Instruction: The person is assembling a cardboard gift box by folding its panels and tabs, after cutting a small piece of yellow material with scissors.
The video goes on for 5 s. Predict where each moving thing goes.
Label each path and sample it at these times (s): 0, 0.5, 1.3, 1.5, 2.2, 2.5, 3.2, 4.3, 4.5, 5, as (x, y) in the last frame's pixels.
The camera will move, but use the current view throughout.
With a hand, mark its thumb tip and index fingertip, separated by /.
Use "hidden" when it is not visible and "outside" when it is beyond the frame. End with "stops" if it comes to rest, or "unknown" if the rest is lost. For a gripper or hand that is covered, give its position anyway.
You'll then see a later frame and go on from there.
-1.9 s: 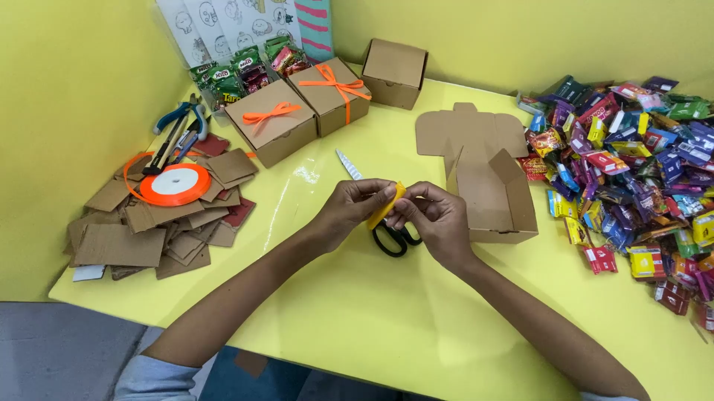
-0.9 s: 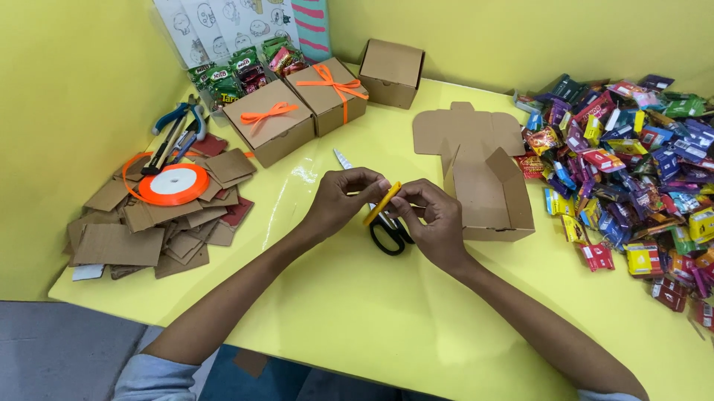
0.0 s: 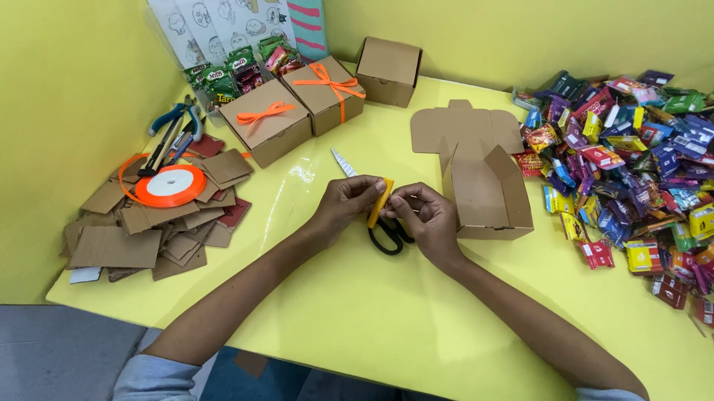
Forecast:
folded yellow strip: (380, 203) (392, 190) (377, 184) (376, 184) (381, 194) (383, 184) (387, 191) (371, 167) stops
left hand: (387, 184)/(391, 183) (392, 194)/(387, 177) (374, 178)/(380, 173) (374, 175)/(382, 172) (379, 184)/(390, 182) (387, 192)/(390, 184) (384, 189)/(392, 188) (364, 170)/(371, 159) stops
right hand: (396, 198)/(392, 199) (395, 199)/(392, 200) (399, 195)/(397, 195) (403, 190)/(400, 192) (400, 191)/(397, 192) (400, 191)/(397, 191) (405, 192)/(403, 198) (409, 185)/(407, 181) (412, 185)/(402, 181) (431, 98)/(425, 103)

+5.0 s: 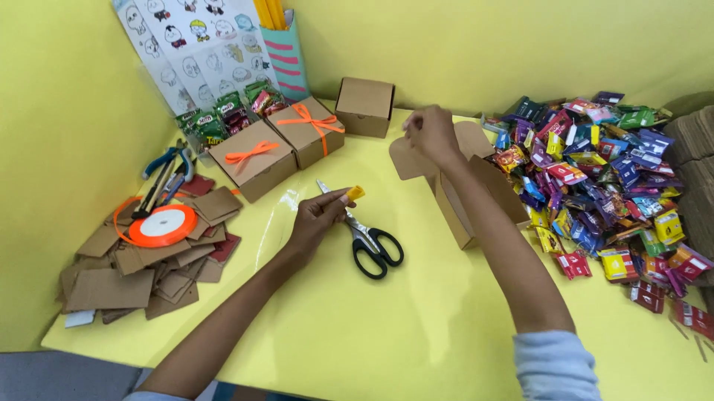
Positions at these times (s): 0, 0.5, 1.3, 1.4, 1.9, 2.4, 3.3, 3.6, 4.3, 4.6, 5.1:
folded yellow strip: (353, 195) (357, 198) (357, 201) (357, 201) (357, 205) (352, 211) (354, 210) (354, 218) (341, 204) (330, 189) (330, 182)
left hand: (346, 198)/(351, 188) (353, 201)/(359, 191) (354, 205)/(359, 192) (357, 205)/(362, 191) (353, 205)/(362, 195) (361, 216)/(360, 198) (360, 211)/(361, 204) (364, 221)/(364, 212) (347, 205)/(349, 196) (334, 189)/(331, 181) (325, 182)/(324, 171)
right hand: (410, 127)/(404, 132) (431, 101)/(429, 98) (421, 124)/(421, 117) (420, 129)/(420, 122) (387, 187)/(378, 182) (368, 218)/(367, 202) (374, 211)/(374, 205) (374, 214)/(375, 210) (362, 235)/(366, 206) (372, 258)/(370, 226) (378, 245)/(379, 235)

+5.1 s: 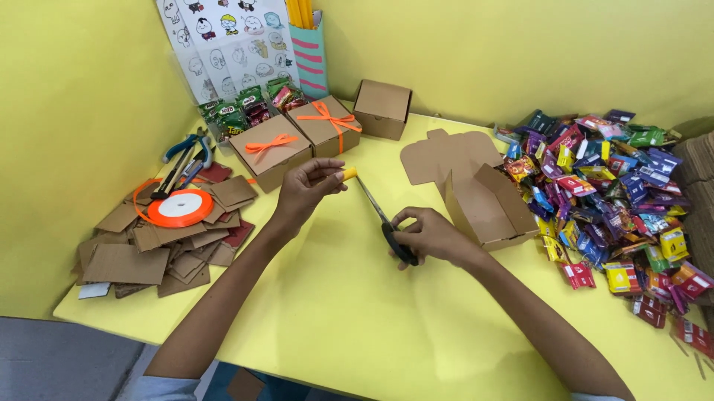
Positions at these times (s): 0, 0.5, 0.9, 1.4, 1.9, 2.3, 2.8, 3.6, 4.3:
folded yellow strip: (347, 175) (346, 175) (346, 178) (371, 222) (362, 205) (350, 177) (350, 190) (362, 197) (360, 205)
black-handled scissors: (383, 218) (383, 213) (383, 215) (406, 205) (405, 207) (380, 235) stops
left hand: (342, 175)/(341, 165) (349, 178)/(345, 168) (346, 172)/(347, 171) (383, 223)/(382, 220) (376, 207)/(374, 201) (351, 176)/(348, 174) (363, 190)/(356, 186) (365, 197)/(360, 196) (363, 204)/(361, 202)
right hand: (390, 240)/(390, 231) (386, 233)/(375, 231) (392, 234)/(372, 235) (388, 229)/(398, 211) (390, 224)/(395, 213) (372, 262)/(362, 256) (372, 254)/(363, 256) (374, 245)/(370, 267) (369, 244)/(375, 272)

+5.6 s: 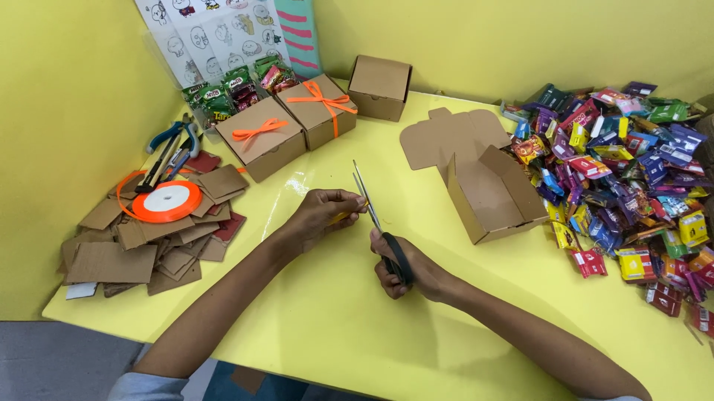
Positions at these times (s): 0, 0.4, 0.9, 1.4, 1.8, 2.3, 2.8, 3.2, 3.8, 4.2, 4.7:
folded yellow strip: (359, 207) (361, 205) (361, 205) (362, 205) (364, 198) (354, 182) (348, 172) (349, 175) (352, 178) (352, 181) (354, 184)
black-handled scissors: (377, 224) (375, 223) (375, 223) (375, 223) (376, 218) (381, 207) (373, 215) stops
left hand: (365, 201)/(364, 201) (366, 201)/(364, 203) (365, 202)/(363, 203) (364, 202)/(363, 203) (366, 194)/(367, 196) (355, 181)/(355, 180) (348, 171)/(347, 170) (350, 174)/(347, 173) (356, 177)/(350, 180) stops
right hand: (372, 231)/(370, 255) (368, 231)/(374, 255) (364, 233)/(374, 256) (364, 235)/(376, 257) (367, 228)/(373, 255) (373, 230)/(367, 237) (377, 242)/(368, 255) (379, 243)/(374, 257) (376, 240)/(374, 258) (370, 239)/(372, 258) (367, 240)/(373, 261)

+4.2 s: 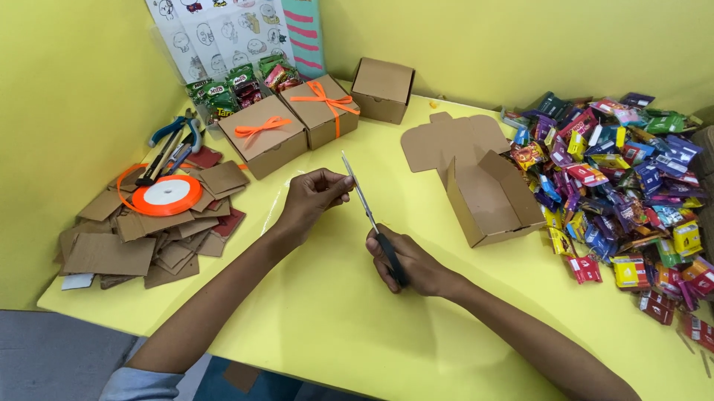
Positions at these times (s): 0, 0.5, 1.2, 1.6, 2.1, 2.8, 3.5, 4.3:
folded yellow strip: (351, 182) (353, 184) (356, 181) (354, 181) (356, 187) (363, 192) (363, 197) (354, 189)
left hand: (354, 180)/(350, 182) (355, 183)/(351, 185) (355, 181)/(353, 181) (355, 179)/(352, 181) (358, 186)/(354, 187) (364, 191)/(362, 194) (366, 197)/(362, 200) (355, 184)/(352, 187)
right hand: (368, 240)/(369, 259) (365, 240)/(370, 262) (356, 250)/(368, 248) (364, 240)/(378, 262) (363, 242)/(381, 268) (365, 241)/(381, 264) (364, 240)/(380, 264) (364, 230)/(375, 260)

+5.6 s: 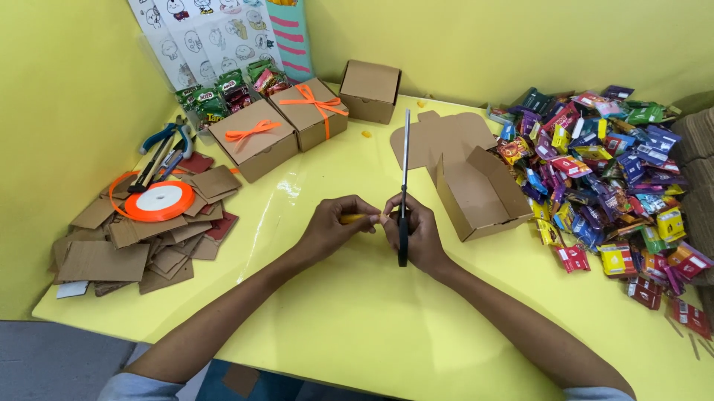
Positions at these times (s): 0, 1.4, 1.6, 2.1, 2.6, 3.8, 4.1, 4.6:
folded yellow strip: (359, 218) (348, 179) (347, 180) (347, 184) stops
black-handled scissors: (404, 194) (368, 211) stops
left hand: (377, 220)/(378, 212) (348, 179)/(341, 179) (348, 178)/(342, 180) stops
right hand: (381, 218)/(385, 215) (367, 243)/(374, 255) (364, 240)/(372, 252) (368, 238)/(372, 257) (367, 237)/(371, 256) (362, 238)/(369, 255) (359, 240)/(370, 256) (356, 235)/(368, 256)

